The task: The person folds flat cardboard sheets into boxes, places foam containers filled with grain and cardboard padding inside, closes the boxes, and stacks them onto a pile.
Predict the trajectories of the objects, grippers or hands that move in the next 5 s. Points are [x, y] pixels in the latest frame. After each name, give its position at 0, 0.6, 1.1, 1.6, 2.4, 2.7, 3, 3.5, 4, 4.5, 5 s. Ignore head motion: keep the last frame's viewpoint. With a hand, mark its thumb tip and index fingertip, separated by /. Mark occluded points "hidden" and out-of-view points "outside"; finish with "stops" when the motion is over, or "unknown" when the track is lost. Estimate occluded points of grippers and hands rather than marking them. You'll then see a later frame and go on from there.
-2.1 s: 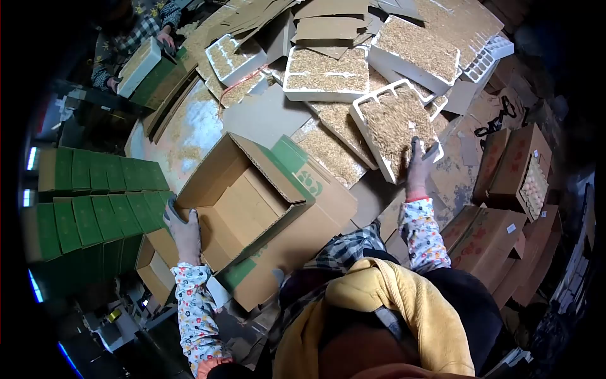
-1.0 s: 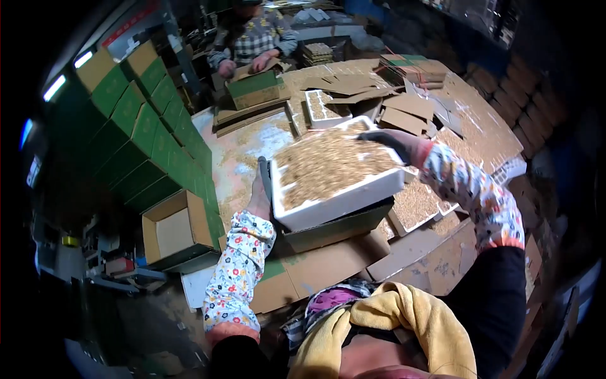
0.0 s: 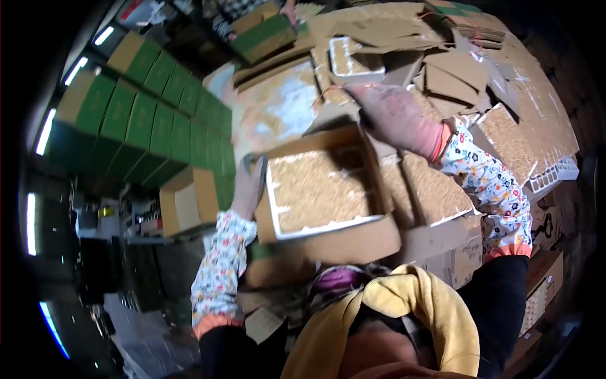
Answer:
green and brown cardboard box: [322, 185] [313, 187] [311, 186] [193, 187] [174, 199] stops
green and brown cardboard box: [327, 248] [327, 248] [327, 248] [327, 248] [314, 212] [331, 183] [343, 185] [333, 196] [307, 220] [293, 225] [299, 204]
white foam tray of grain: [429, 124] [429, 124] [429, 124] [429, 124] [429, 124] [429, 124] [429, 124] [429, 124] [429, 124] [432, 132] [419, 137]
cardboard padding sheet: [346, 118] [316, 181] [325, 186] hidden hidden hidden hidden hidden hidden hidden hidden
left hand: [260, 160]/[257, 156] [302, 217]/[310, 184] [281, 199]/[285, 193] [181, 229]/[182, 227] [217, 275]/[209, 253] [245, 225]/[235, 226] [298, 264]/[297, 228] [260, 215]/[270, 204] [242, 197]/[227, 180] [242, 201]/[236, 193] [234, 194]/[241, 191]
right hand: [363, 116]/[354, 92] [324, 202]/[326, 182] [343, 178]/[346, 169] [219, 188]/[220, 178] [415, 197]/[416, 177] [344, 124]/[357, 103] [337, 159]/[361, 112] [372, 196]/[365, 178] [339, 165]/[343, 155] [426, 143]/[419, 138] [451, 178]/[446, 164]

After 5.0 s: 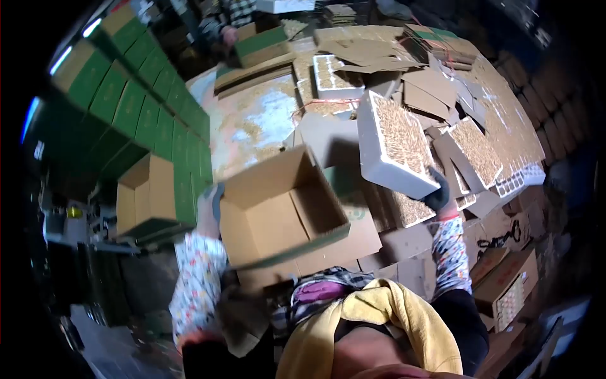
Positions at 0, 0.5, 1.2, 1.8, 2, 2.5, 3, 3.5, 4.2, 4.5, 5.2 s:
green and brown cardboard box: [279, 208] [305, 222] [296, 205] [279, 214] [288, 213] [291, 206] [293, 199] [189, 144] [132, 192] stops
green and brown cardboard box: [341, 237] [341, 237] [341, 237] [341, 237] [341, 237] [341, 237] [341, 237] [341, 237] [279, 231] [278, 214] [275, 218]
white foam tray of grain: [398, 142] [282, 179] [285, 205] [293, 198] [293, 198] hidden hidden hidden hidden hidden hidden
cardboard padding sheet: [329, 140] [329, 140] [329, 140] [324, 142] [338, 129] [280, 209] hidden hidden hidden hidden hidden
left hand: [222, 189]/[228, 188] [235, 159]/[240, 158] [238, 177]/[237, 167] [249, 178]/[240, 166] [249, 179]/[240, 167] [268, 243]/[272, 209] [254, 202]/[242, 204] [118, 242]/[114, 240] [247, 266]/[223, 253] [195, 227]/[194, 212] [245, 223]/[226, 202]
right hand: [427, 176]/[422, 166] [345, 128]/[318, 125] [308, 174]/[307, 162] [344, 146]/[344, 120] [364, 112]/[361, 109] [309, 239]/[299, 215] [325, 187]/[325, 184] [231, 161]/[240, 140] [352, 232]/[372, 217] [389, 159]/[394, 146] [309, 170]/[301, 149]

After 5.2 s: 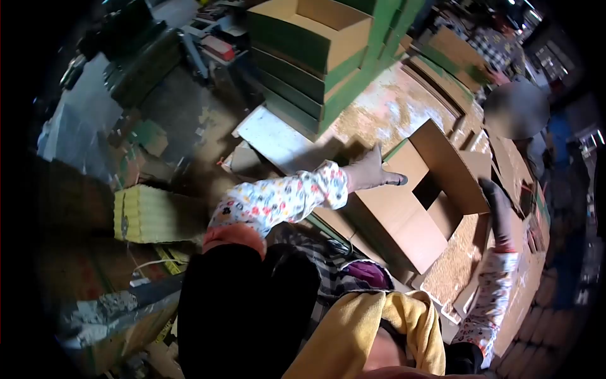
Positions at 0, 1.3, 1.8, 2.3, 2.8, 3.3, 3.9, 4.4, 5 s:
green and brown cardboard box: [417, 199] [402, 202] [396, 198] [406, 194] [403, 187] [408, 188] [428, 191] [418, 190] [448, 82]
white foam tray of grain: hidden [491, 295] [492, 285] [476, 205] [406, 184] [412, 191] hidden hidden hidden
cardboard padding sheet: [474, 179] [474, 179] [474, 179] [474, 179] [474, 179] [474, 176] [426, 188] [419, 194] hidden
left hand: [404, 178]/[388, 145] [401, 158]/[409, 136] [397, 149]/[399, 127] [406, 121]/[413, 125] [407, 132]/[409, 137] [400, 131]/[395, 125] [402, 190]/[417, 172] [402, 175]/[386, 159] [246, 26]/[245, 22]
right hand: [473, 204]/[474, 186] [486, 309]/[482, 308] [491, 295]/[485, 293] [493, 254]/[495, 240] [441, 224]/[451, 217] [482, 198]/[487, 192] [435, 231]/[431, 216] [447, 210]/[446, 204] [460, 145]/[455, 131]

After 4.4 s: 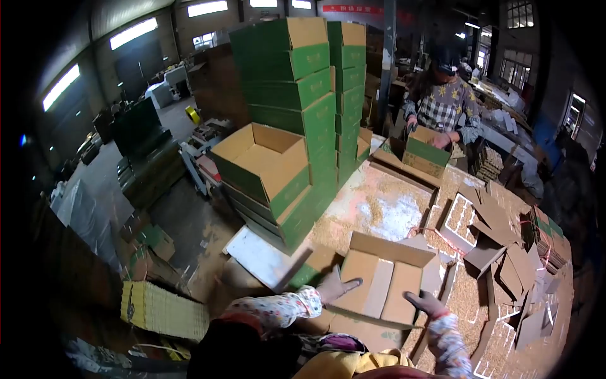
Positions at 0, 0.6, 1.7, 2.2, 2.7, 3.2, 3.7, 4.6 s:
green and brown cardboard box: [381, 282] [371, 175] [261, 150] stops
green and brown cardboard box: [355, 322] [355, 322] [370, 282] [371, 286] [372, 291] [338, 280] [322, 279] [356, 318]
white foam tray of grain: [447, 346] [447, 346] [447, 346] [447, 346] [447, 346] [447, 346] [445, 347] [397, 276]
left hand: [355, 274]/[341, 262] [210, 165]/[211, 160] [321, 234]/[325, 231] [351, 289]/[349, 248] [341, 266]/[352, 266] [351, 260]/[358, 240] [346, 262]/[351, 242] [349, 226]/[358, 231]
right hand: [414, 293]/[417, 287] [391, 233]/[390, 221] [463, 315]/[465, 305] [422, 286]/[429, 272] [441, 317]/[421, 306] [436, 311]/[437, 304] [437, 372]/[437, 368] [436, 279]/[428, 280]

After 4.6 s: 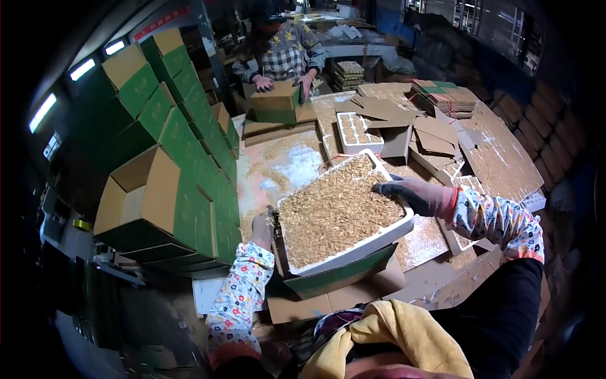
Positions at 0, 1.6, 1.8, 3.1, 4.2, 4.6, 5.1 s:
green and brown cardboard box: [341, 270] [319, 259] [327, 250] [122, 179] [127, 185] stops
green and brown cardboard box: [336, 296] [336, 296] [336, 296] [336, 296] [339, 223] [341, 231] [350, 249]
left hand: [267, 208]/[277, 205] [279, 212]/[279, 207] [327, 278]/[320, 260] [108, 244]/[107, 239] [264, 229]/[269, 238] [363, 275]/[345, 272] [317, 245]/[289, 232]
right hand: [376, 189]/[369, 195] [353, 269]/[352, 264] [345, 269]/[334, 251] [150, 180]/[155, 180] [418, 198]/[418, 181] [360, 213]/[384, 179] [374, 271]/[369, 238]

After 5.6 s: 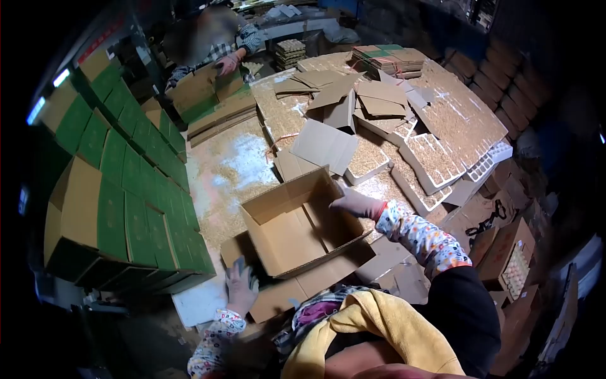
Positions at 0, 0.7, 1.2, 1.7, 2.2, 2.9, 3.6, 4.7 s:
green and brown cardboard box: [301, 223] [282, 245] [284, 232] [290, 226] [288, 234] [297, 220] [288, 217] [56, 210]
white foam tray of grain: [431, 161] [434, 155] [367, 179] [290, 223] [295, 224] hidden hidden hidden
cardboard padding sheet: [325, 146] [325, 146] [325, 146] [325, 146] [319, 150] [288, 222] hidden hidden
left hand: [254, 283]/[244, 262] [246, 219]/[237, 210] [233, 209]/[243, 206] [235, 209]/[240, 206] [232, 206]/[233, 206] [297, 259]/[288, 240] [232, 237]/[236, 230] [237, 299]/[202, 296]
right hand: [327, 205]/[331, 178] [447, 165]/[451, 169] [406, 207]/[408, 186] [322, 213]/[326, 212] [343, 150]/[348, 132] [312, 240]/[296, 216] [330, 211]/[323, 198] [343, 228]/[360, 208]

